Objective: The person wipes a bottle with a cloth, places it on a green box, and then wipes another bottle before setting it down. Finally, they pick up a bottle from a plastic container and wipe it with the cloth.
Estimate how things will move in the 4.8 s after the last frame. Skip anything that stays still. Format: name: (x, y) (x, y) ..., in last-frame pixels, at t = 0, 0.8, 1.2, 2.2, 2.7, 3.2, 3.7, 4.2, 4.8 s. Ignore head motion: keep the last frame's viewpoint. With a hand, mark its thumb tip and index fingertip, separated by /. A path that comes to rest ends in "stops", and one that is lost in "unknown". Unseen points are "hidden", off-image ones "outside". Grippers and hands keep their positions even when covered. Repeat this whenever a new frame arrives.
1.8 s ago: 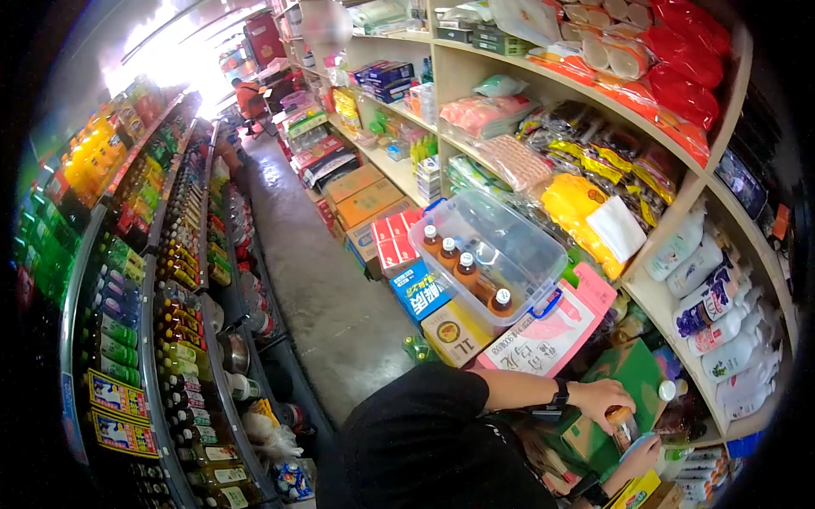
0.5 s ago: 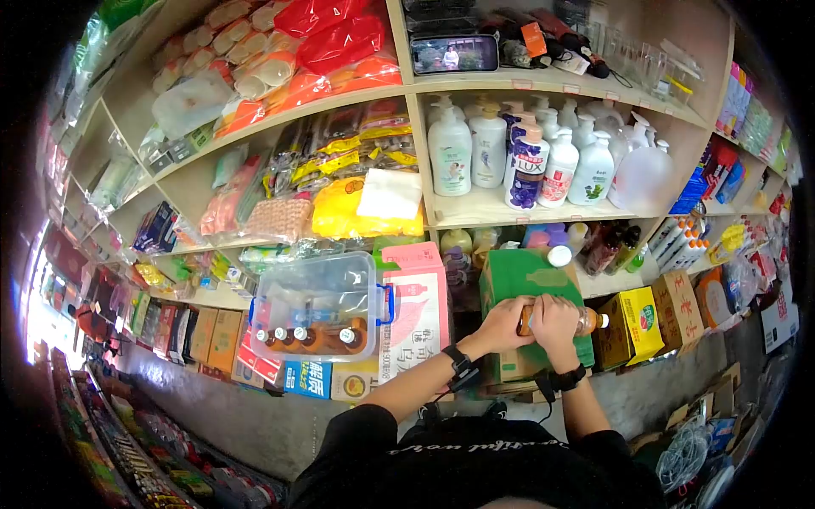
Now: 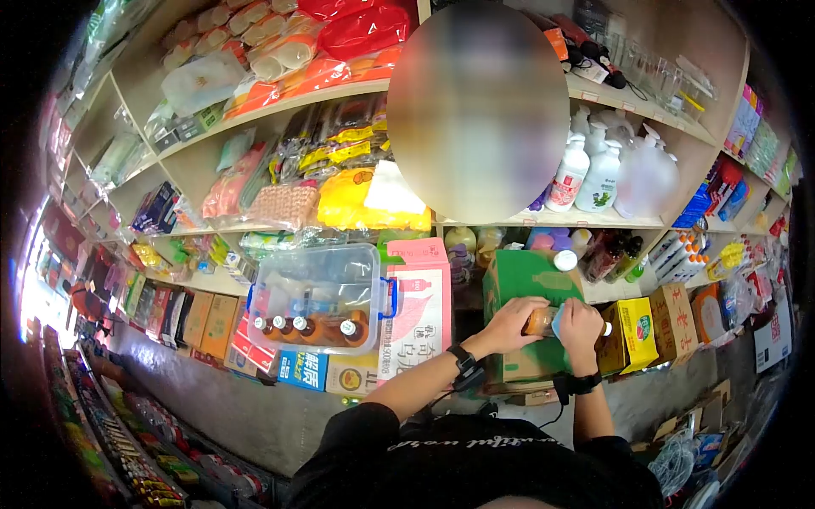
amber tea bottle with white cap: (564, 323) (559, 321) (561, 322) (556, 321) (553, 316) (565, 317) (555, 277) stops
small blue cloth: (559, 322) (566, 314) (559, 314) (540, 314) (537, 310) hidden hidden hidden hidden
left hand: (540, 335)/(544, 300) (535, 330)/(541, 300) (530, 326)/(537, 303) (531, 332)/(536, 305) (517, 345)/(512, 320) (450, 485)/(442, 480) outside outside outside
right hand: (569, 298)/(569, 308) (569, 297)/(573, 301) (551, 290)/(556, 296) (544, 292)/(549, 299) (544, 288)/(546, 297) (538, 306)/(549, 310) (531, 265)/(542, 263) stops

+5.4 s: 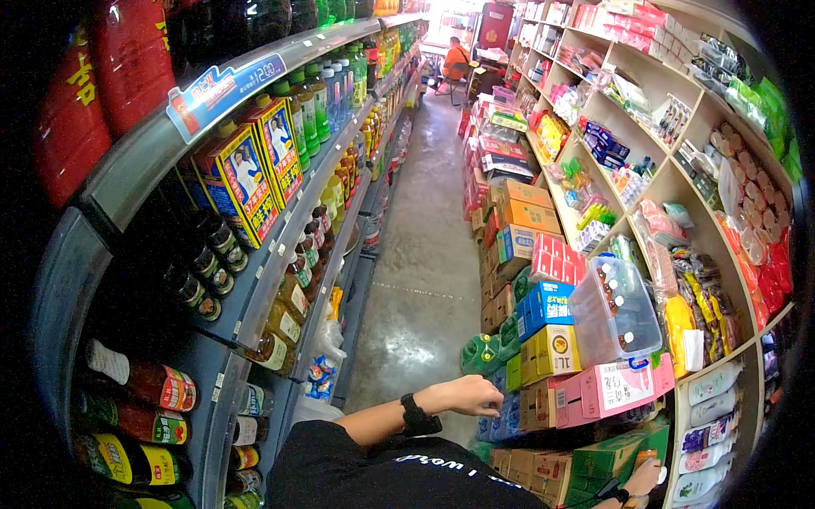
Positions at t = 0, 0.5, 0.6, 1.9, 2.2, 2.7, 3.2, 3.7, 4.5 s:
left hand: (495, 414)/(492, 405) (494, 417)/(491, 408) (494, 417)/(491, 408) (495, 420)/(492, 410) (498, 424)/(495, 415) (471, 461)/(479, 455) (514, 448)/(518, 443) (633, 468)/(657, 451) (624, 473)/(644, 465)

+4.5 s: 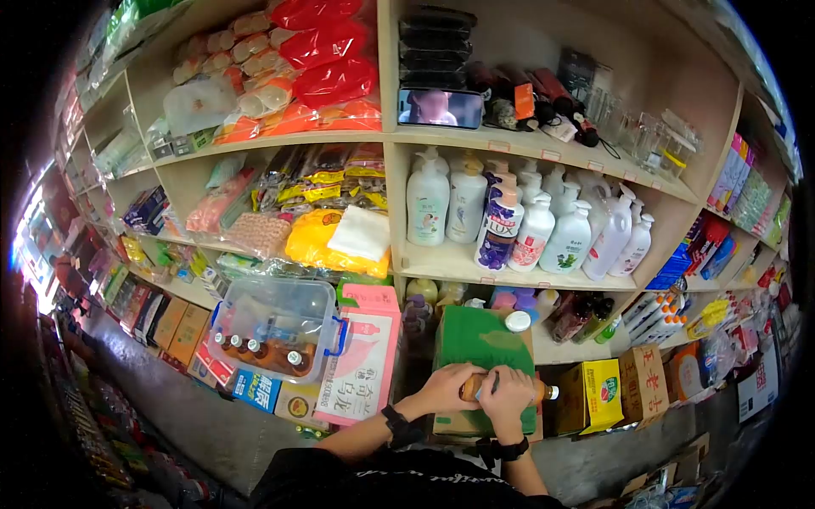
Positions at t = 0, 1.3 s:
small blue cloth: (494, 384) (525, 385)
right hand: (493, 370)/(495, 372) (542, 365)/(536, 370)

